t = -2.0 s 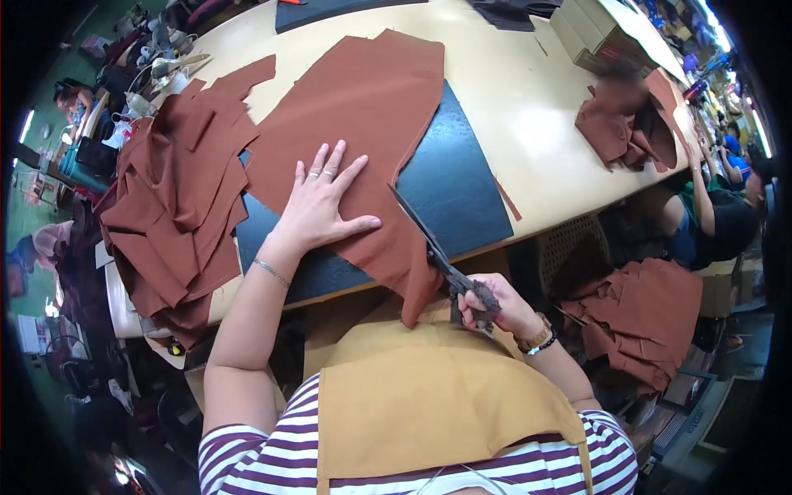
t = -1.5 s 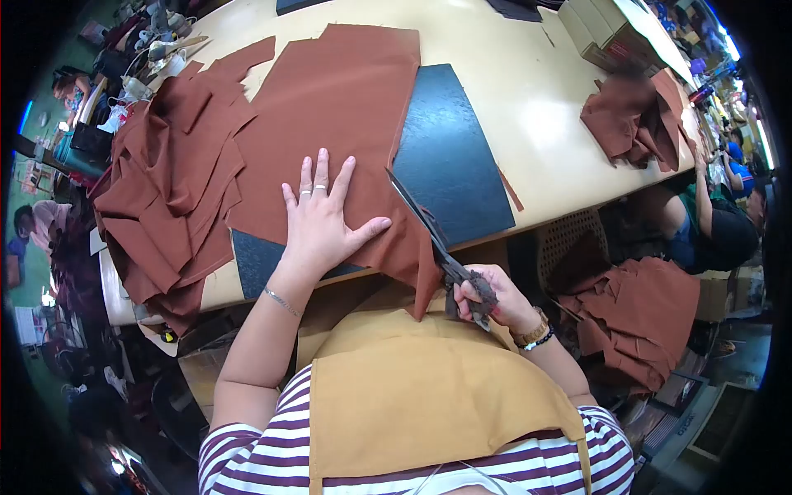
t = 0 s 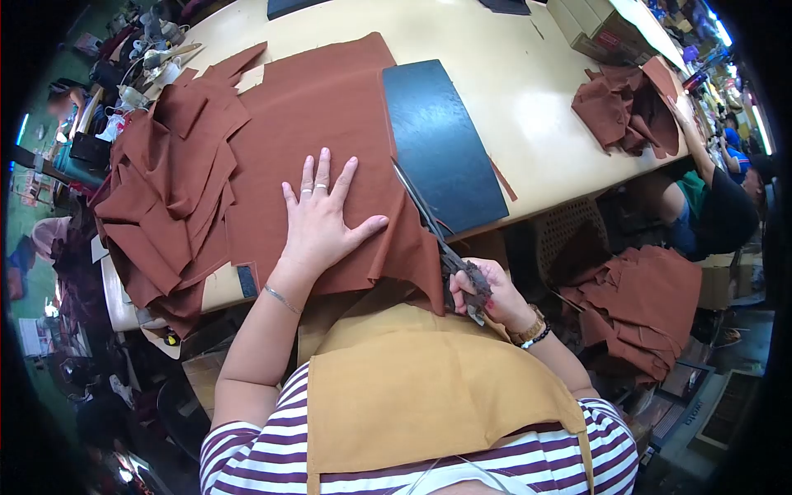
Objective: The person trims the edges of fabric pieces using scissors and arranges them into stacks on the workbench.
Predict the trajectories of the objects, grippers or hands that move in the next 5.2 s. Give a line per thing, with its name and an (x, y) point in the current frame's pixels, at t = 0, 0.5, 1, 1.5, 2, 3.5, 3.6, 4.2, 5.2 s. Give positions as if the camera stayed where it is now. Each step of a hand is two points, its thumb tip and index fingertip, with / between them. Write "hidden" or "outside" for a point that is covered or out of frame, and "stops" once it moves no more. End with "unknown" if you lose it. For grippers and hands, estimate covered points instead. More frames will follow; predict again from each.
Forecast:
large scissors with wrapped handles: (444, 247) (445, 247) (448, 243) (447, 239) (446, 235) (446, 223) (448, 227) (446, 225) (447, 219)
rust-brown fabric piece: (316, 167) (321, 176) hidden hidden hidden (326, 175) (324, 175) (329, 182) hidden
left hand: (382, 223)/(351, 161) (373, 209)/(344, 154) unknown
right hand: (456, 278)/(455, 288) (454, 277)/(453, 288) (456, 272)/(455, 283) (455, 268)/(455, 279) (455, 260)/(453, 272) (455, 247)/(454, 263) (458, 247)/(458, 264) (456, 256)/(462, 270) (457, 241)/(461, 260)

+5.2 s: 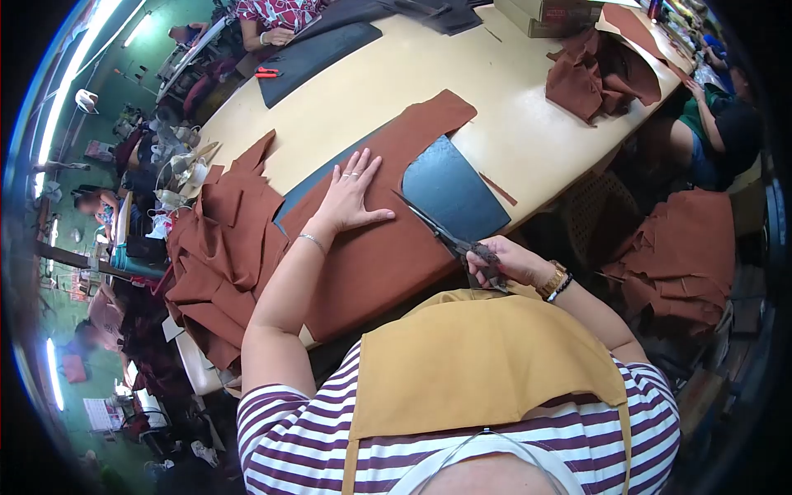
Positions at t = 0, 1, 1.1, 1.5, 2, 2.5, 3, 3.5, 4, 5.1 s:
large scissors with wrapped handles: (454, 240) (453, 238) (452, 239) (452, 238) (452, 233) (473, 225) (477, 219) (476, 225) (479, 223) (475, 217)
rust-brown fabric piece: hidden hidden hidden (377, 248) (379, 245) (382, 241) (349, 233) (357, 225) (265, 267) (273, 246)
right hand: (466, 255)/(476, 269) (463, 253)/(472, 266) (461, 253)/(471, 266) (464, 253)/(471, 267) (463, 252)/(468, 265) (481, 244)/(479, 255) (496, 238)/(486, 259) (481, 250)/(481, 260) (489, 246)/(486, 262) (492, 227)/(482, 255)

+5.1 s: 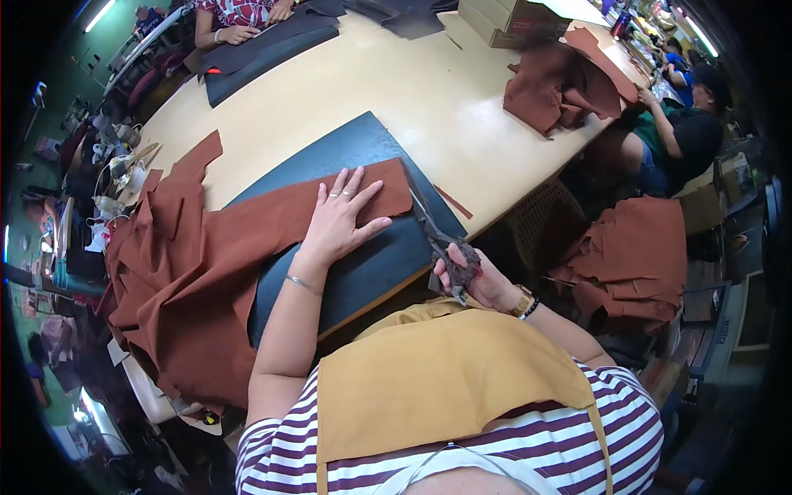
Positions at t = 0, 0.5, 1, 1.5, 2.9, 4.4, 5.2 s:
large scissors with wrapped handles: (433, 233) (437, 239) (438, 237) (437, 234) (449, 227) (441, 248) (473, 184)
rust-brown fabric piece: (217, 266) (215, 264) (219, 265) (220, 260) (224, 270) (234, 235) (167, 284)
left hand: (389, 225)/(376, 182) (389, 226)/(375, 181) (393, 232)/(379, 184) (397, 239)/(384, 188) (308, 269)/(285, 237) (316, 210)/(313, 191) (156, 307)/(132, 297)
right hand: (452, 243)/(441, 271) (447, 261)/(447, 281) (448, 255)/(447, 275) (446, 253)/(446, 272) (460, 252)/(457, 264) (465, 268)/(465, 284) (487, 220)/(489, 227)

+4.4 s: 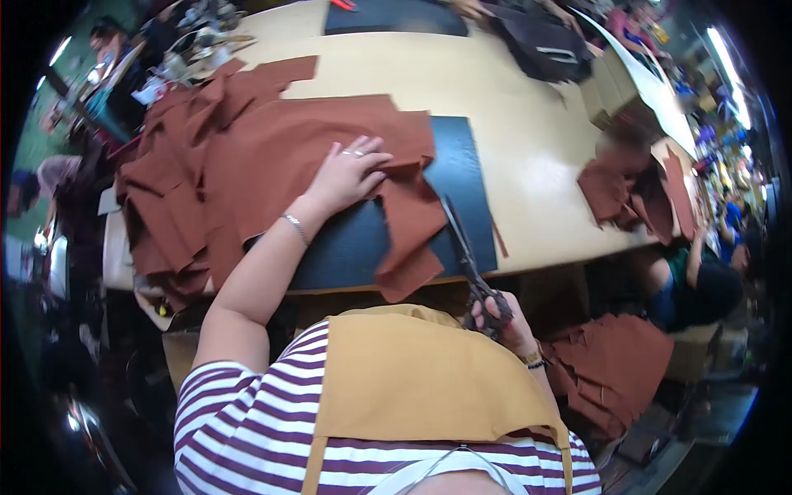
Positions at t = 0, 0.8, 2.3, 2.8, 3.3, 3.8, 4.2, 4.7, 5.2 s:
large scissors with wrapped handles: (471, 270) (526, 230) (565, 196) stops
rust-brown fabric piece: (297, 155) (204, 164) stops
rust-brown fabric piece: hidden hidden (630, 373) (616, 175) (415, 165) (424, 180) (407, 168) (387, 154) (387, 154)
crumpled bundle of rust-brown fabric: (625, 192) (625, 192) (625, 192) (625, 192) (625, 192) (625, 192) (625, 192) (629, 181) (620, 171)
left hand: (379, 176)/(384, 158) (173, 181)/(155, 159) (432, 222)/(443, 195) (412, 171)/(413, 145) (382, 176)/(376, 139) (390, 188)/(387, 153) unknown
right hand: (485, 298)/(476, 312) (524, 267)/(521, 274) (632, 363)/(628, 366) (552, 186)/(547, 178) (486, 235)/(487, 218) (528, 223)/(541, 206) (536, 217)/(547, 208) (591, 171)/(595, 161) (631, 161)/(651, 172)

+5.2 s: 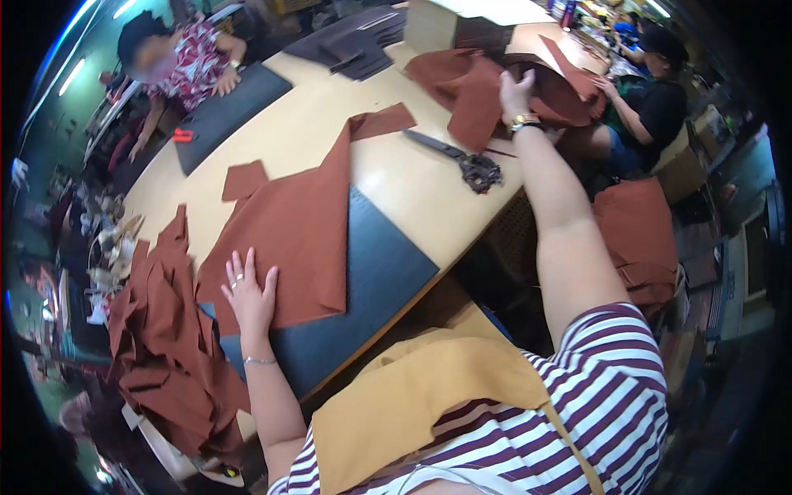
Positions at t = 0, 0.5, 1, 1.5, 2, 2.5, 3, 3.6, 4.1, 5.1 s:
large scissors with wrapped handles: (458, 155) (458, 155) (458, 155) (458, 155) (458, 155) (458, 155) (458, 155) (454, 154) (464, 157) (453, 223)
rust-brown fabric piece: (287, 247) (289, 236) (307, 241) (305, 212) (305, 212) (305, 212) (283, 254) (317, 234) (347, 231) (233, 263)
crumpled bundle of rust-brown fabric: (489, 93) (491, 104) (491, 104) (492, 91) (485, 91) (221, 287) (130, 365) (161, 360) stops
right hand: (491, 77)/(516, 69) (358, 274)/(355, 234) (385, 228)/(399, 200) (478, 104)/(525, 92) (489, 109)/(501, 112) (313, 314)/(297, 299) (371, 277)/(354, 256) (469, 177)/(468, 162) (481, 177)/(485, 171) (478, 235)/(461, 259)

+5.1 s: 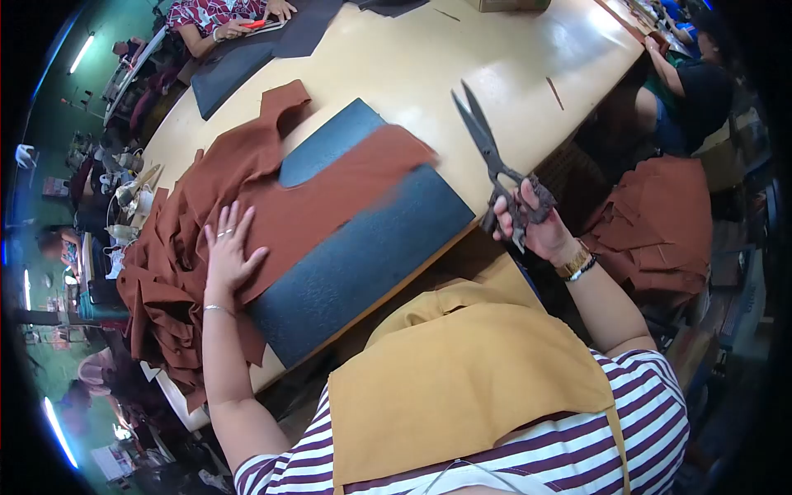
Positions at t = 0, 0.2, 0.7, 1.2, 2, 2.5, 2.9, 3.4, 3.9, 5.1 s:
large scissors with wrapped handles: (495, 167) (484, 208) (477, 237) (455, 231) (458, 236) (454, 230) (457, 233) (455, 229) (454, 230) (478, 194)
left hand: (271, 250)/(252, 208) (292, 232)/(271, 190) (343, 187)/(348, 165) (349, 236)/(348, 197) unknown
right hand: (523, 183)/(502, 207) (509, 219)/(493, 246) (510, 249)/(496, 278) (473, 251)/(470, 268) (469, 260)/(470, 272) (469, 255)/(472, 270) (473, 258)/(475, 273) (469, 255)/(470, 270) (468, 255)/(469, 268) (489, 221)/(483, 233)

